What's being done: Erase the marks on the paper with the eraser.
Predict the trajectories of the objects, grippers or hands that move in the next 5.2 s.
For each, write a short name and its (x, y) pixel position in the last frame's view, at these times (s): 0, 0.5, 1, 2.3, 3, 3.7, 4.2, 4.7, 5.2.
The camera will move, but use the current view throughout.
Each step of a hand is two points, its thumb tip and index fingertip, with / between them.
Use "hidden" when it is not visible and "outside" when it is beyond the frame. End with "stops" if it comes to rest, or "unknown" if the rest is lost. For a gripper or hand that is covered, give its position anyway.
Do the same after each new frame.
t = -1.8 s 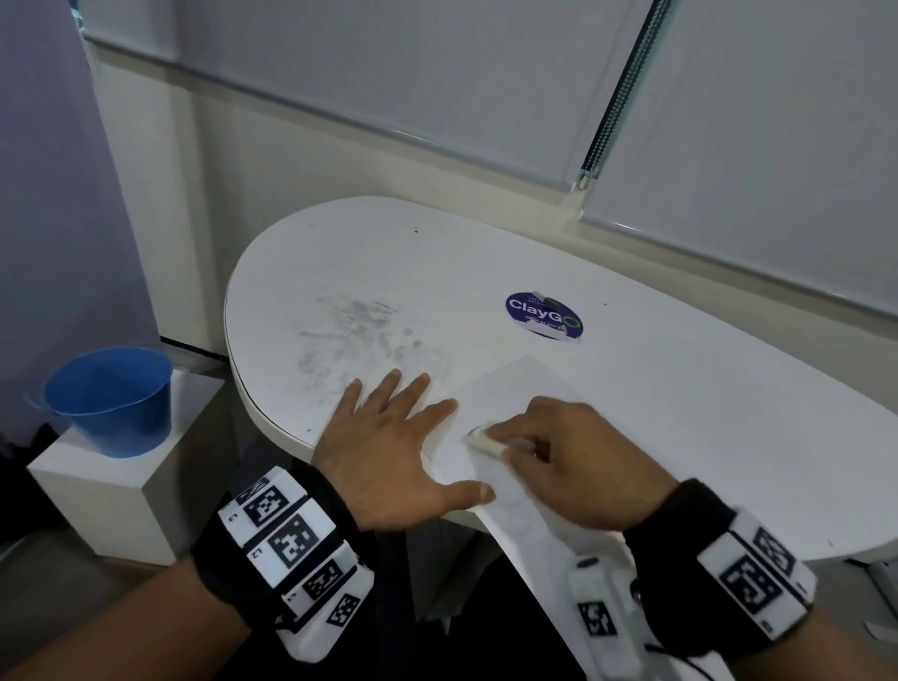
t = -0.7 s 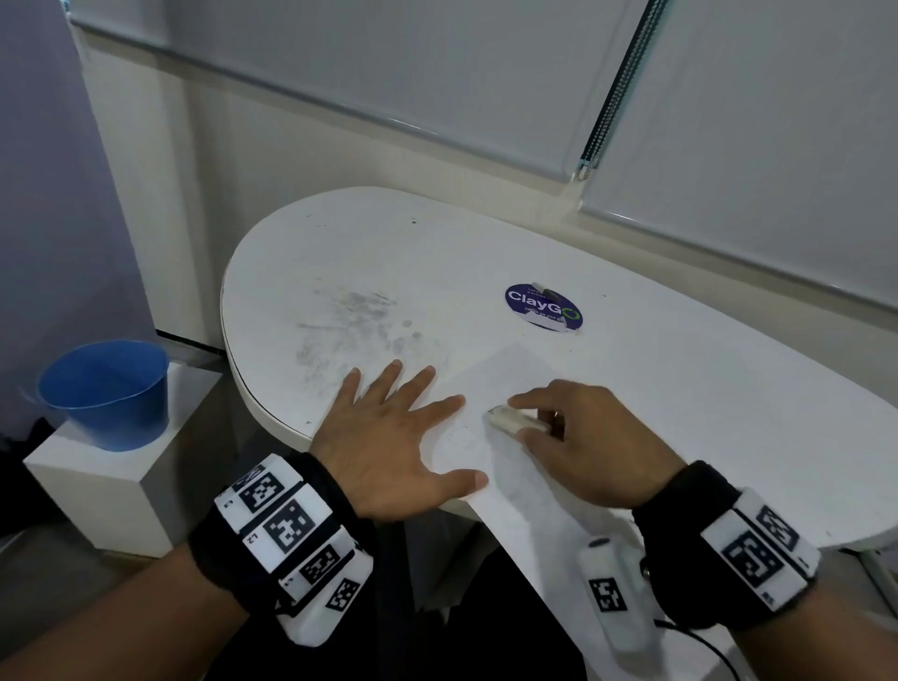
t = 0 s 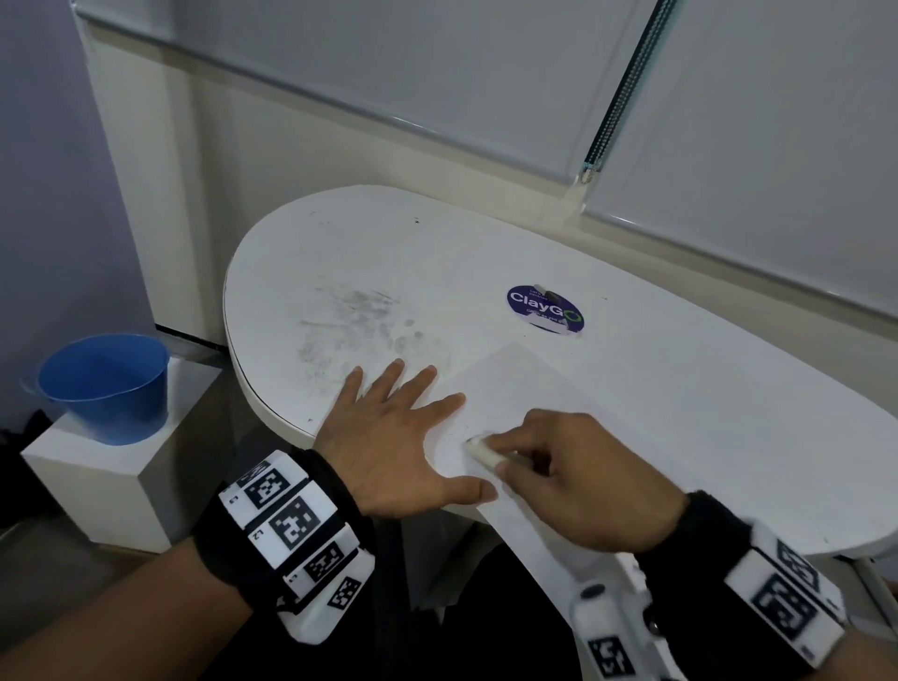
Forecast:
white stick eraser: (487, 455) (497, 438) (479, 456) (466, 441) (485, 425) (500, 423) (511, 428) (514, 410) (493, 424)
white sheet of paper: (564, 503) (563, 509) (566, 495) (564, 496) (564, 498) (567, 499) (556, 504) (526, 518) (526, 518)
left hand: (498, 490)/(464, 386) (493, 487)/(464, 387) (489, 475)/(463, 386) (492, 479)/(464, 386) (493, 480)/(462, 385) (491, 480)/(462, 384) (488, 460)/(455, 386) (487, 476)/(458, 382) (490, 476)/(459, 381)
right hand: (497, 456)/(488, 462) (513, 430)/(482, 423) (488, 454)/(476, 461) (470, 433)/(450, 431) (488, 415)/(475, 414) (506, 413)/(488, 410) (522, 430)/(502, 421) (515, 404)/(498, 398) (499, 418)/(483, 421)

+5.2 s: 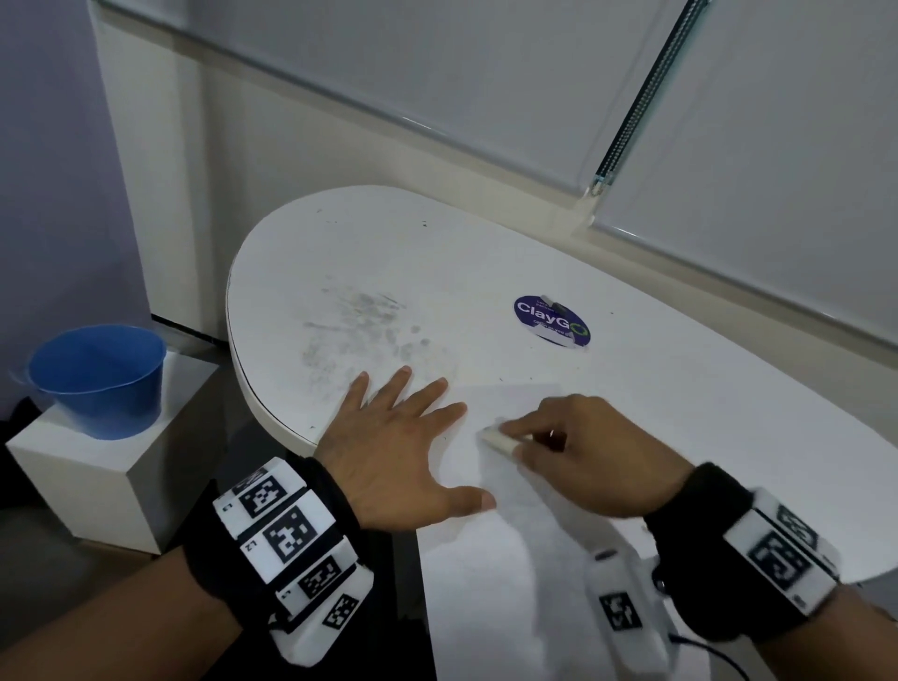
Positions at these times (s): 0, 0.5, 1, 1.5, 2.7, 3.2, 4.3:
white stick eraser: (501, 441) (497, 433) (533, 438) (492, 436) (492, 424) (493, 419) (490, 412)
white sheet of paper: (530, 539) (532, 541) (543, 531) (546, 529) (544, 524) (550, 512) (546, 514)
left hand: (496, 494)/(465, 393) (495, 493)/(465, 393) (484, 468)/(461, 399) (495, 476)/(461, 404) (495, 482)/(459, 408) (493, 474)/(464, 400) (486, 477)/(467, 398)
right hand: (508, 435)/(490, 436) (498, 420)/(481, 426) (551, 439)/(519, 422) (496, 424)/(477, 420) (500, 415)/(479, 404) (500, 416)/(475, 395) (496, 403)/(477, 401)

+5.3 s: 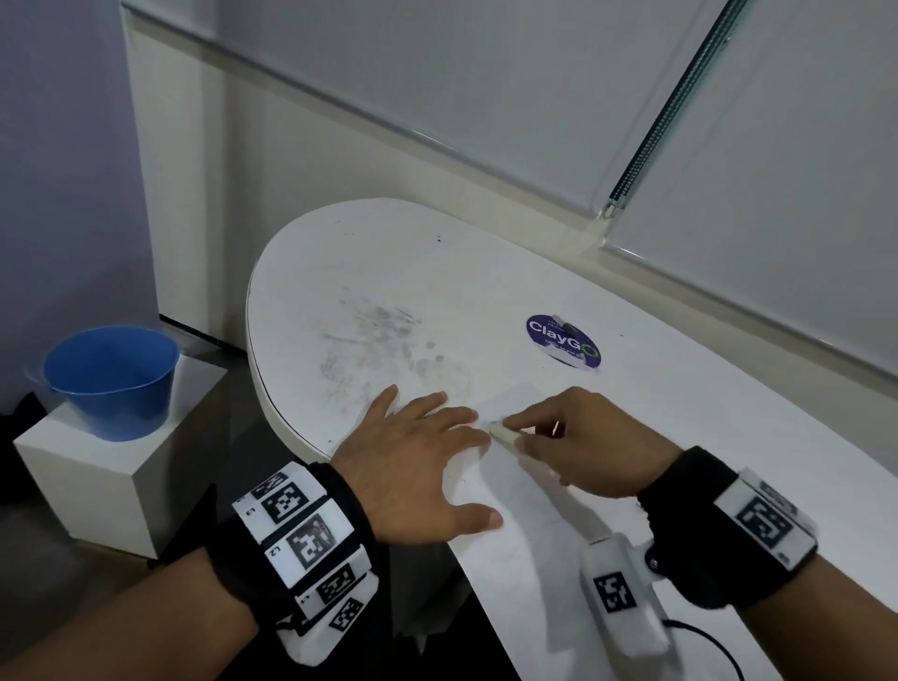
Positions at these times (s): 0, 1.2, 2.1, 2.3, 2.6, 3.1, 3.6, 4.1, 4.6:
white stick eraser: (505, 435) (530, 413) (538, 407) (506, 434) (504, 413) (520, 400) (490, 414) (518, 388) (533, 390)
left hand: (506, 511)/(494, 423) (507, 509)/(487, 442) (504, 505)/(505, 431) stops
right hand: (516, 433)/(497, 428) (538, 408)/(523, 405) (544, 402)/(532, 407) (512, 426)/(500, 436) (516, 409)/(503, 414) (530, 397)/(522, 396) (502, 403)/(496, 405) (520, 384)/(515, 388) (538, 386)/(533, 392)

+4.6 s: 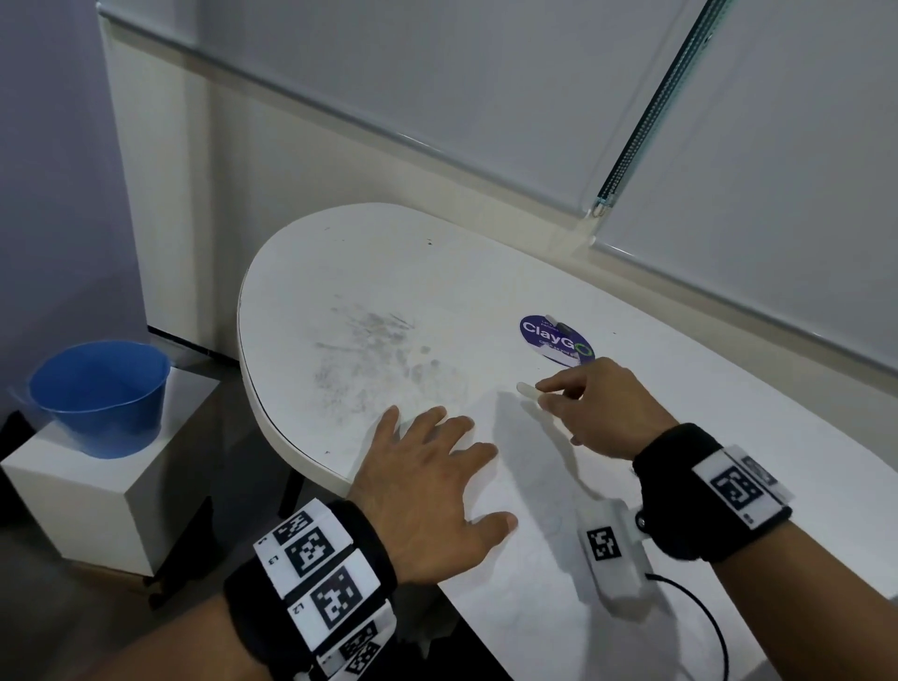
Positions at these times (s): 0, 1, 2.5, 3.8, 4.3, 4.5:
white stick eraser: (530, 392) (504, 402) (531, 418) (525, 409) (521, 383) (518, 418)
left hand: (513, 509)/(497, 434) (519, 515)/(498, 441) (524, 502)/(525, 442) (538, 504)/(536, 435) stops
right hand: (535, 388)/(530, 394) (502, 394)/(503, 401) (532, 410)/(528, 417) (523, 399)/(522, 410) (528, 378)/(521, 388) (521, 412)/(516, 416)

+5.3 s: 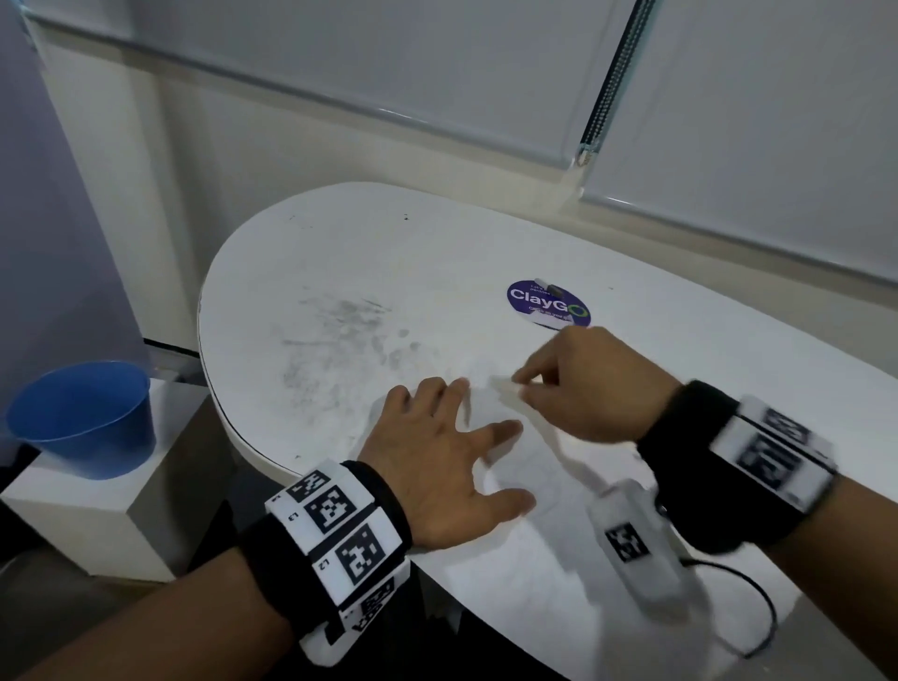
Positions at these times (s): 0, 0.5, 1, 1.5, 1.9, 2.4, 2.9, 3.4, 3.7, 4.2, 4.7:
white stick eraser: (509, 388) (494, 402) (481, 384) (492, 352) (539, 421) (551, 419) (569, 372) (529, 471) (561, 441) (570, 434) (569, 422)
white sheet of paper: (550, 503) (549, 504) (548, 503) (548, 504) (555, 506) (555, 506) (555, 506) (602, 526) (589, 513) (588, 517) (577, 524)
left hand: (532, 489)/(522, 411) (533, 491)/(522, 413) (535, 491)/(522, 415) (522, 476)/(505, 405) (457, 397)/(451, 387) (435, 440)/(415, 452) (449, 487)/(411, 435) (486, 533)/(450, 461) (487, 530)/(459, 460) (486, 523)/(471, 465) (486, 519)/(503, 475)
right hand: (522, 383)/(511, 386) (507, 390)/(494, 394) (500, 374)/(483, 377) (490, 343)/(494, 351) (536, 408)/(540, 425) (557, 413)/(548, 423) (590, 385)/(575, 368) (545, 490)/(535, 483) (577, 448)/(564, 442) (587, 439)/(567, 432) (586, 418)/(555, 409)

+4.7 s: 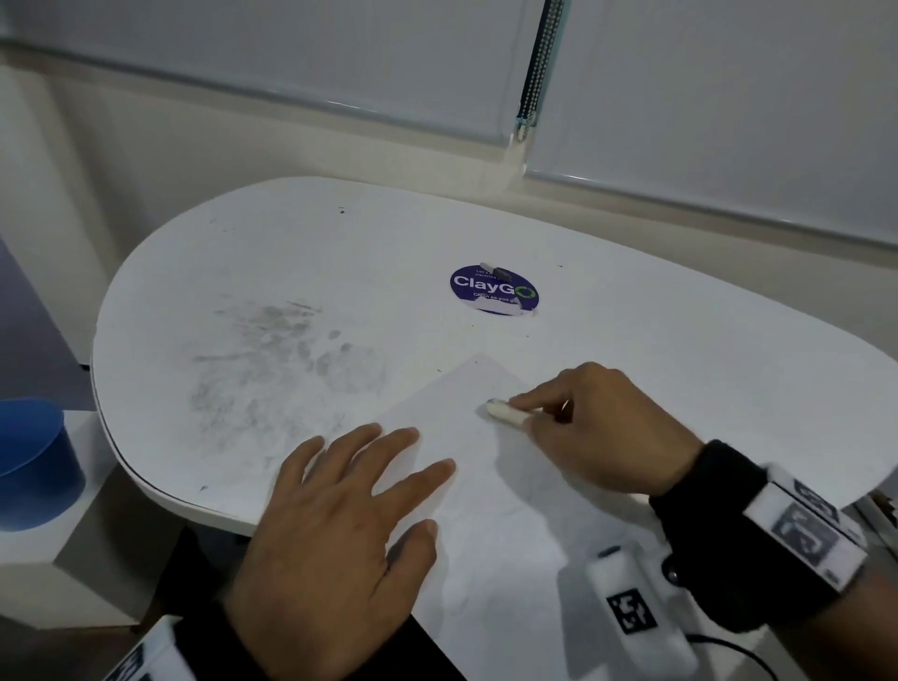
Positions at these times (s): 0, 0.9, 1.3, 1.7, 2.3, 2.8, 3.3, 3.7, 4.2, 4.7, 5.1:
white stick eraser: (508, 413) (484, 427) (511, 403) (496, 428) (519, 406) (476, 462) (516, 422) (536, 407) (496, 453) (517, 420) (511, 398)
left hand: (422, 529)/(443, 478) (422, 529)/(440, 479) (423, 530)/(441, 480) (422, 533)/(441, 481) (431, 535)/(422, 469) stops
right hand: (524, 406)/(492, 401) (499, 419)/(475, 417) (516, 393)/(496, 393) (509, 421)/(490, 422) (516, 392)/(509, 400) (496, 460)/(475, 460) (523, 412)/(512, 415) (539, 396)/(532, 404) (507, 445)/(495, 450) (522, 403)/(519, 414) (519, 390)/(517, 396)

